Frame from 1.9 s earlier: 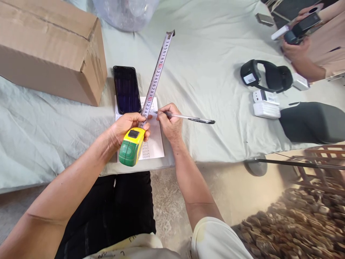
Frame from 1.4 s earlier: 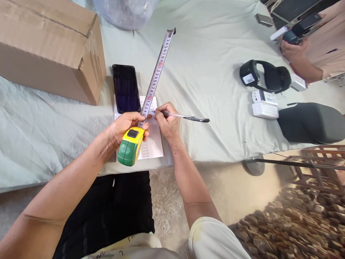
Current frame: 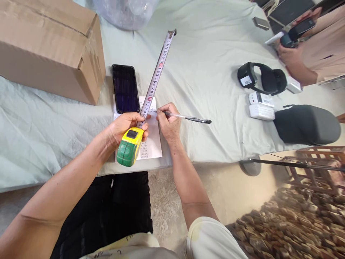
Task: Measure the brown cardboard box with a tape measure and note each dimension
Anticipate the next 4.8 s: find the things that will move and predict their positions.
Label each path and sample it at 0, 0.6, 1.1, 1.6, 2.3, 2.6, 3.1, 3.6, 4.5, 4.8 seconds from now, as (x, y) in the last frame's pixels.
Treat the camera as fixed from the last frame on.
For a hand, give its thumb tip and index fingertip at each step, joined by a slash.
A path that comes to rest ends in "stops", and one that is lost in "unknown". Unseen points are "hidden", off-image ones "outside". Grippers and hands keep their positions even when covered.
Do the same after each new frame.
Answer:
yellow and green tape measure: (130, 147) (129, 147) (125, 149) (103, 173) (66, 172) (67, 172) (65, 175) (64, 177) outside outside
black and clear pen: (183, 117) (183, 116) (172, 119) (159, 115) stops
brown cardboard box: (50, 49) (50, 49) (50, 49) (50, 49) (50, 49) (50, 49) (50, 49) (17, 34) outside outside
left hand: (144, 121)/(150, 118) (144, 121)/(150, 118) (145, 124)/(153, 121) (118, 125)/(121, 122) (71, 129)/(67, 128) (72, 133)/(70, 128) (68, 134)/(67, 131) (66, 136)/(65, 134) (49, 222)/(53, 223) (58, 215)/(65, 212)
right hand: (159, 111)/(159, 114) (160, 112)/(160, 115) (171, 104)/(169, 98) (172, 110)/(164, 91) (170, 104)/(164, 93) (168, 106)/(165, 97) (72, 54)/outside (56, 43)/outside (71, 162)/(57, 110) (48, 88)/(82, 30)

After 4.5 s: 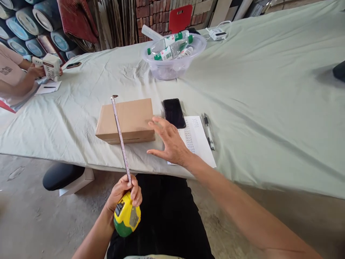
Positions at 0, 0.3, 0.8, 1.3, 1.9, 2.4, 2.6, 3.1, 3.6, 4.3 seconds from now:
yellow and green tape measure: (127, 215) (130, 217) (130, 213) (124, 230) (134, 218) (135, 217) (132, 213) (128, 206) (128, 207) (137, 193)
brown cardboard box: (127, 122) (127, 122) (125, 122) (124, 127) (124, 125) (125, 125) (127, 124) (127, 124) (125, 120) (124, 108)
left hand: (133, 182)/(135, 184) (137, 179)/(140, 181) (135, 176)/(139, 176) (131, 185)/(134, 186) (136, 182)/(137, 181) (135, 182)/(138, 181) (132, 179)/(135, 179) (127, 175)/(130, 174) (128, 175)/(131, 174) (137, 162)/(139, 161)
right hand: (146, 150)/(147, 120) (145, 112)/(157, 88) (137, 126)/(152, 94) (134, 137)/(149, 99) (136, 136)/(151, 96) (136, 135)/(152, 96) (141, 128)/(154, 98) (144, 152)/(145, 117) (143, 126)/(147, 106) (143, 103)/(146, 93)

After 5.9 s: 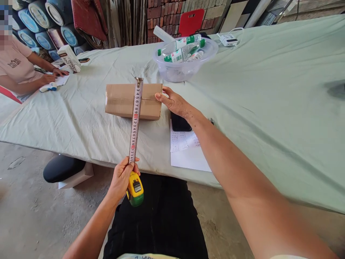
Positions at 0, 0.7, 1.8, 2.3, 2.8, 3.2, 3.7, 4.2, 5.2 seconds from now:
yellow and green tape measure: (135, 189) (120, 194) (75, 154) (75, 145) (75, 159) (93, 158) (133, 163) (182, 159) (183, 158)
black and clear pen: (212, 122) (212, 122) (212, 122) (212, 122) (212, 122) (212, 122) (229, 132) (241, 140) (239, 136)
brown cardboard box: hidden (133, 104) (139, 117) (143, 120) (140, 117) (131, 117) (146, 107) stops
left hand: (136, 161)/(138, 161) (124, 166)/(127, 165) (96, 140)/(107, 131) (93, 136)/(107, 133) (99, 151)/(103, 155) (116, 149)/(123, 139) (152, 147)/(161, 141) (202, 142)/(209, 138) (201, 141)/(209, 136)

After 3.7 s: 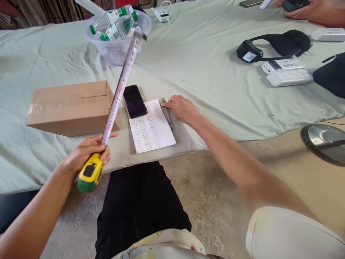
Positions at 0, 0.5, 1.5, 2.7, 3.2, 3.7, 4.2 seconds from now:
yellow and green tape measure: (90, 173) (144, 146) stops
black and clear pen: (174, 109) (185, 111) (181, 109) stops
left hand: (108, 147)/(117, 136) (155, 124)/(160, 118) stops

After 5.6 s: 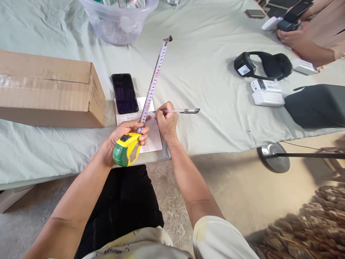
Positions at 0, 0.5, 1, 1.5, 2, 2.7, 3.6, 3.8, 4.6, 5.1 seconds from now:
yellow and green tape measure: (127, 149) (127, 150) (128, 151) (124, 162) (90, 217) (67, 233) (88, 224) (91, 218) (95, 206) (90, 205)
black and clear pen: (175, 111) (182, 114) (160, 114) (157, 113) stops
brown cardboard box: (51, 89) (51, 89) (51, 89) (51, 89) (51, 89) (51, 89) (26, 110) (30, 108) (29, 103) (28, 103)
left hand: (145, 125)/(151, 120) (144, 126)/(153, 117) (144, 127)/(153, 115) (140, 138)/(140, 136) (96, 185)/(100, 185) (73, 186)/(81, 178) (86, 185)/(93, 176) (90, 182)/(95, 174) (92, 175)/(97, 168) (87, 174)/(93, 166)
right hand: (160, 112)/(160, 114) (170, 103)/(170, 101) (165, 112)/(159, 96) (166, 109)/(162, 98) (171, 105)/(170, 98) (81, 138)/(90, 55) (92, 126)/(82, 73) (91, 127)/(83, 69) (89, 130)/(85, 62) (89, 129)/(86, 59)

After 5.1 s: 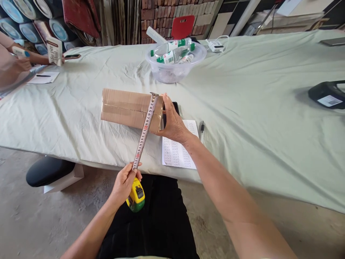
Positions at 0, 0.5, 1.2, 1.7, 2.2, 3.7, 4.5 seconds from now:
yellow and green tape measure: (136, 195) (99, 196) (67, 155) (66, 149) (68, 148) (75, 164) (97, 189)
brown cardboard box: (132, 112) (133, 115) (133, 118) (134, 121) (135, 122) (134, 119) (131, 117)
left hand: (138, 168)/(141, 165) (116, 176)/(116, 184) (98, 138)/(102, 127) (97, 134)/(103, 128) (98, 134)/(103, 133) (101, 150)/(99, 156) (109, 161)/(111, 165)
right hand: (148, 134)/(162, 92) (157, 126)/(160, 92) (158, 135)/(156, 96) (163, 138)/(158, 98) (160, 142)/(159, 98) (159, 123)/(157, 95) (157, 120)/(157, 95)

